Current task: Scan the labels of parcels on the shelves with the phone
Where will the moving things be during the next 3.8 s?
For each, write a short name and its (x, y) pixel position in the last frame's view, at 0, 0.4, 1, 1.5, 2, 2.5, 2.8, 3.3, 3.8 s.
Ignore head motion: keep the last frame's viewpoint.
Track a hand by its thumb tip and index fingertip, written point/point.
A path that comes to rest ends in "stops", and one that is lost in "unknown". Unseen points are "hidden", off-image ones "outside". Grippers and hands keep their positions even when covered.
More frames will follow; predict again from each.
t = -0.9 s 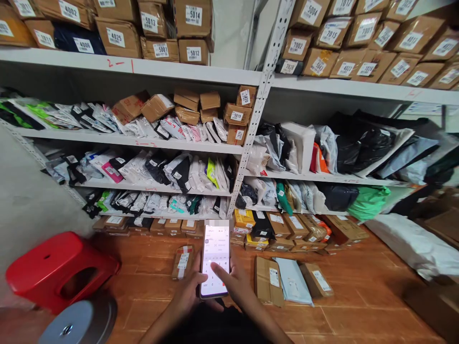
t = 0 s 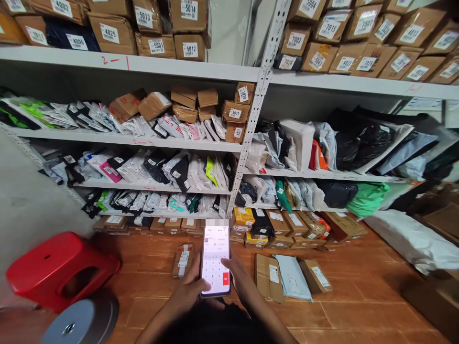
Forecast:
smartphone with lit screen: (216, 258) (213, 258) (212, 257) (212, 256) (212, 254) (213, 253) (214, 254) (212, 251) (211, 250)
left hand: (208, 288)/(200, 243) (201, 284)/(209, 244) (200, 289)/(207, 243) (197, 285)/(206, 242) (198, 286)/(206, 238) (201, 286)/(203, 239) (200, 288)/(201, 240) (200, 281)/(203, 237) (198, 278)/(204, 235)
right hand: (221, 258)/(212, 247) (226, 275)/(212, 248) (224, 271)/(210, 245) (222, 275)/(210, 242) (224, 266)/(210, 243) (216, 250)/(210, 245) (215, 247)/(211, 247) (209, 268)/(210, 241) (210, 262)/(211, 238)

